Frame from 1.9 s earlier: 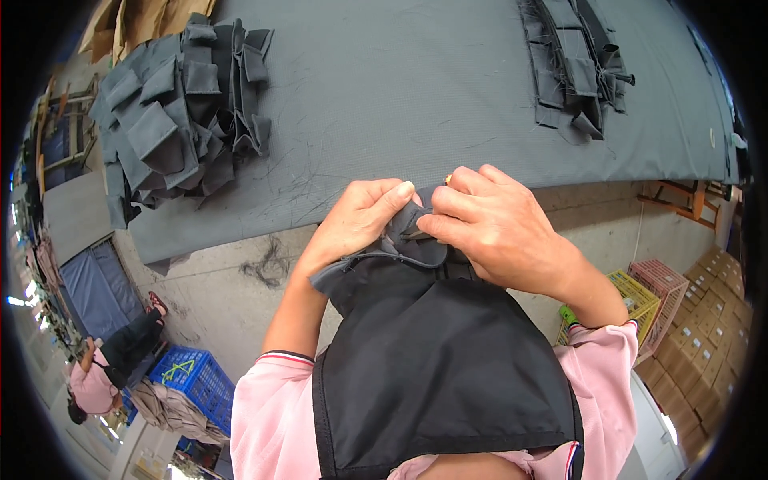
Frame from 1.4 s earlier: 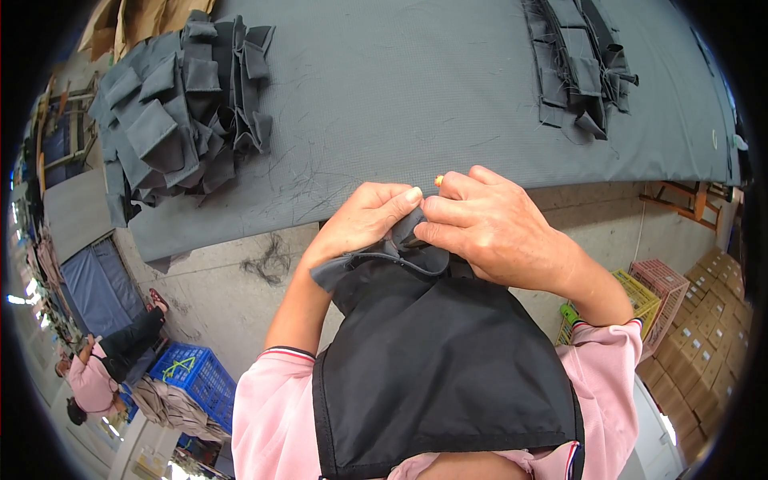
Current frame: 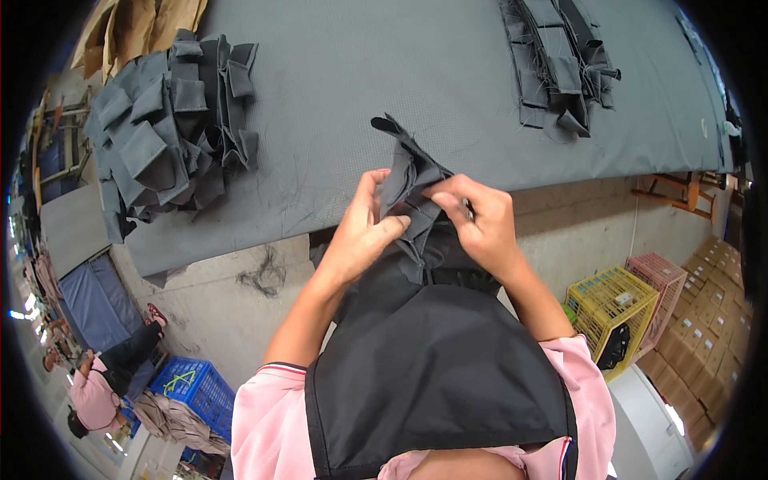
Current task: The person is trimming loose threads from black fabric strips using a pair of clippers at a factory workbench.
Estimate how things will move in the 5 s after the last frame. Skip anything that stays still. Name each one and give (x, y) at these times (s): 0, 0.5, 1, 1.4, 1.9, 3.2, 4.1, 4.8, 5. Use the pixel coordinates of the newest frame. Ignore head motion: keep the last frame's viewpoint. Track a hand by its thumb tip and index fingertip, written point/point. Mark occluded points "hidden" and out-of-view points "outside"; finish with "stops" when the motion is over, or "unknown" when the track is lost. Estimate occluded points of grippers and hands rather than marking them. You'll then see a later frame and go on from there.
dark gray fabric strip: (412, 194) (379, 173) (375, 173) (376, 171) (361, 162) (362, 162) (357, 161) (363, 169) (365, 166)
black thread clippers: (468, 209) (433, 210) (420, 209) (429, 210) (443, 207) (416, 236) (402, 231) (411, 208) (413, 207)
left hand: (402, 219)/(396, 174) (397, 199)/(375, 167) (394, 198)/(373, 171) (393, 198)/(371, 167) (371, 166)/(382, 148) (330, 151)/(366, 119) (318, 154)/(367, 120) (324, 158)/(382, 128) (326, 160)/(378, 131)
right hand: (434, 199)/(434, 192) (438, 221)/(436, 194) (425, 220)/(420, 194) (431, 216)/(430, 193) (409, 202)/(415, 172) (410, 244)/(411, 223) (400, 234)/(401, 217) (407, 212)/(412, 194) (409, 212)/(414, 193)

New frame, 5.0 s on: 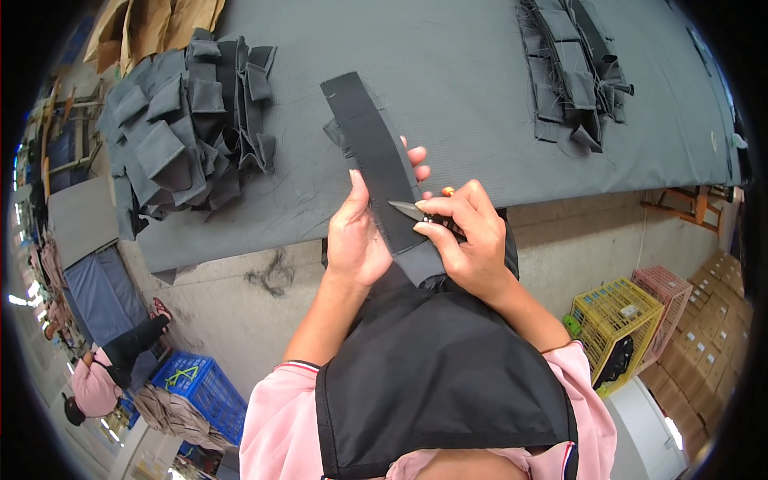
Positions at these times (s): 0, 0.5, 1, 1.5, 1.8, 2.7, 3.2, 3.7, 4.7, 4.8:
dark gray fabric strip: (384, 175) (382, 185) (383, 190) (380, 190) (400, 177) (559, 246) (476, 215) (443, 186) (433, 191) (430, 190)
black thread clippers: (430, 218) (446, 216) (449, 221) (454, 223) (476, 216) (494, 284) (501, 318) (496, 249) (462, 243) (459, 242)
left hand: (346, 168)/(397, 141) (342, 172)/(384, 148) (344, 173)/(389, 154) (344, 177)/(385, 160) (375, 157)/(417, 158) (569, 240)/(568, 246) (480, 198)/(491, 215) (422, 163)/(439, 172) (428, 189)/(454, 189) (425, 189)/(449, 186)
right hand: (425, 222)/(431, 205) (436, 219)/(445, 199) (444, 222)/(452, 205) (447, 228)/(453, 209) (459, 223)/(481, 202) (523, 322)/(552, 318) (480, 304)/(492, 293) (485, 250)/(503, 232) (450, 245)/(463, 227) (449, 245)/(462, 226)

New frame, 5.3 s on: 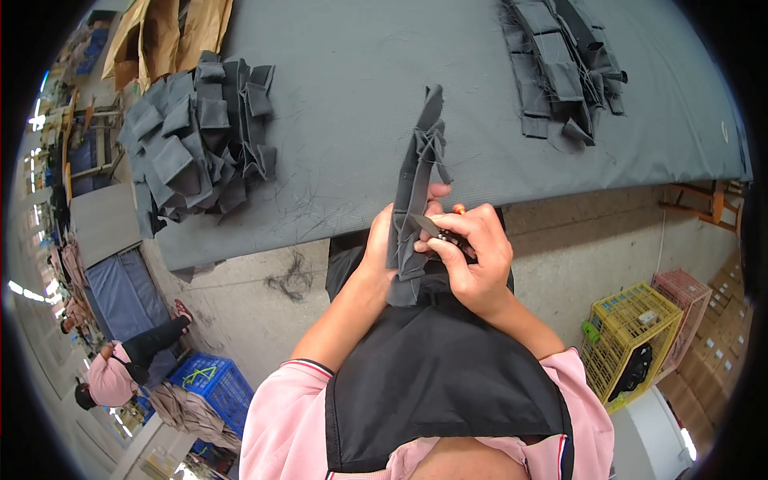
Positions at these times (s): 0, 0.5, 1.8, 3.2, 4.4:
dark gray fabric strip: (413, 192) (406, 187) (407, 198) (411, 230) (407, 241)
black thread clippers: (444, 235) (431, 236) (442, 220) (454, 208) (474, 207)
left hand: (415, 191)/(443, 190) (393, 183)/(416, 181) (373, 188)/(401, 189) (394, 206)/(421, 209) (404, 197)/(415, 176)
right hand: (430, 240)/(438, 218) (431, 244)/(433, 220) (418, 232)/(432, 211) (453, 212)/(457, 193) (441, 203)/(457, 175)

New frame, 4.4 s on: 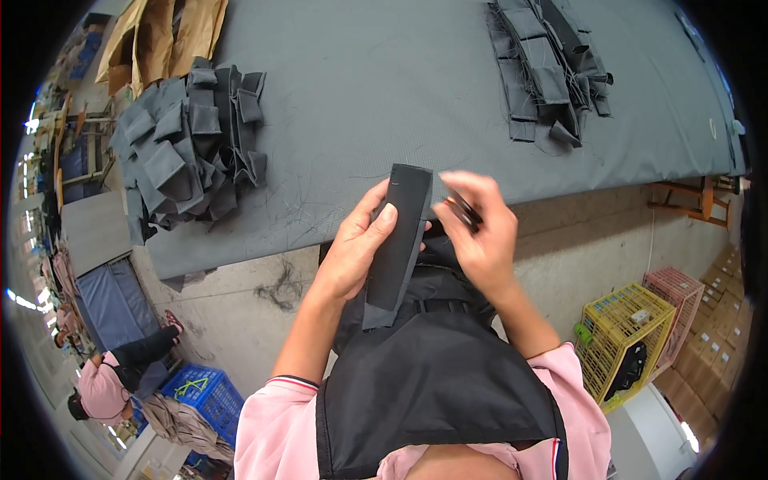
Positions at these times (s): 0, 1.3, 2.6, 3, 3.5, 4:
dark gray fabric strip: (397, 246) (418, 235) (368, 202) (370, 205) (371, 206) (426, 233)
black thread clippers: (463, 210) (471, 224) (482, 234) (474, 228) (479, 216) (483, 174)
left hand: (394, 201)/(404, 181) (415, 233)/(416, 206) (379, 220)/(403, 181) (377, 224)/(406, 180) (384, 226)/(410, 181) (337, 237)/(330, 174)
right hand: (431, 207)/(446, 179) (458, 228)/(473, 207) (474, 239)/(482, 219) (466, 232)/(470, 212) (463, 227)/(460, 210) (463, 173)/(474, 192)

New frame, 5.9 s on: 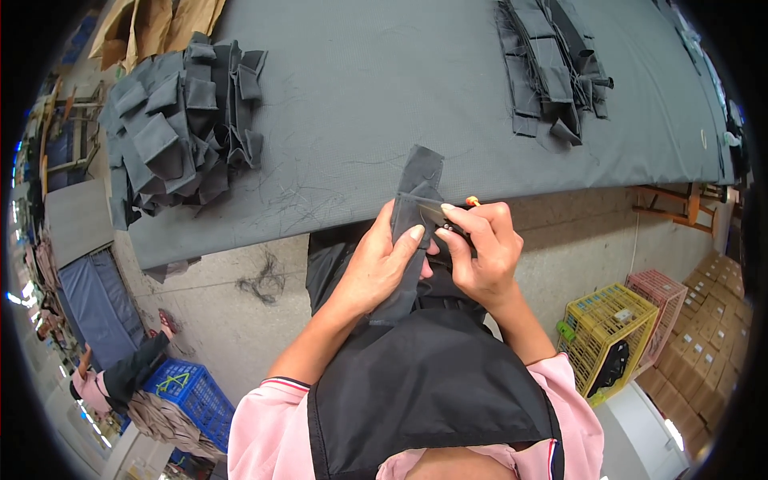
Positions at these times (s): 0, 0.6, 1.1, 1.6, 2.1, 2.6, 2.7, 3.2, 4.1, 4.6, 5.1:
dark gray fabric strip: (408, 228) (406, 231) (402, 229) (399, 228) (401, 220) (402, 224) (404, 225) (402, 228) (402, 239) (390, 220) (383, 213)
black thread clippers: (446, 221) (449, 231) (440, 249) (433, 232) (433, 241) (442, 241) (432, 246) (424, 243) (426, 253) (438, 247) (430, 243)
left hand: (420, 227)/(423, 214) (414, 233)/(419, 219) (414, 230)/(402, 221) (408, 235)/(404, 235) (405, 235)/(390, 217) (411, 231)/(412, 221) (410, 232)/(410, 221) (410, 245)/(411, 230) (395, 237)/(411, 231) (385, 220)/(392, 203) (380, 218)/(382, 197)
right hand: (442, 227)/(448, 208) (428, 225)/(436, 219) (418, 252)/(424, 240) (426, 241)/(431, 215) (433, 248)/(436, 232) (437, 242)/(435, 228) (430, 248)/(429, 236) (424, 250)/(427, 232) (432, 262)/(425, 243) (434, 254)/(439, 234) (424, 250)/(434, 231)

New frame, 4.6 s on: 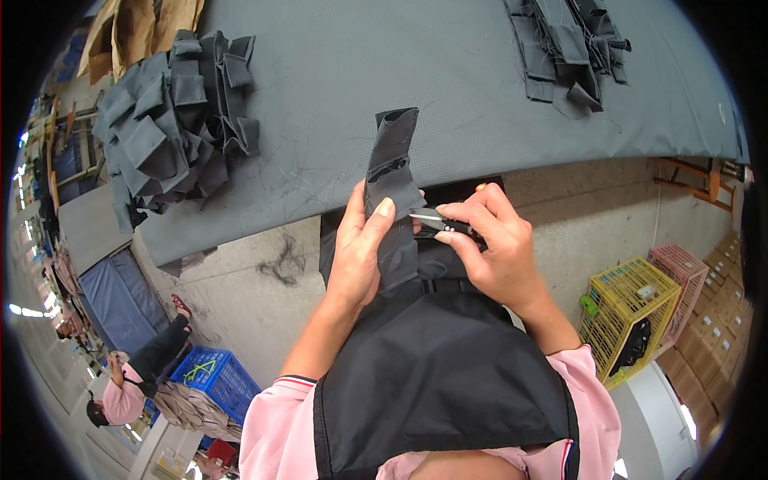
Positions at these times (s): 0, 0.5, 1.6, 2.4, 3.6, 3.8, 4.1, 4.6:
dark gray fabric strip: (396, 198) (388, 191) (393, 196) (394, 203) (410, 208) stops
black thread clippers: (449, 224) (440, 221) (419, 222) (438, 185) (429, 191) (427, 189) (431, 192) (433, 193)
left hand: (389, 198)/(398, 179) (384, 196)/(387, 174) (385, 199)/(390, 180) (399, 202)/(402, 187) (416, 214)/(400, 176) stops
right hand: (445, 232)/(450, 211) (435, 228)/(443, 208) (397, 219)/(408, 214) (445, 193)/(446, 172) (442, 204)/(430, 178) (443, 202)/(431, 174) (444, 201)/(434, 175) (442, 198)/(437, 177)

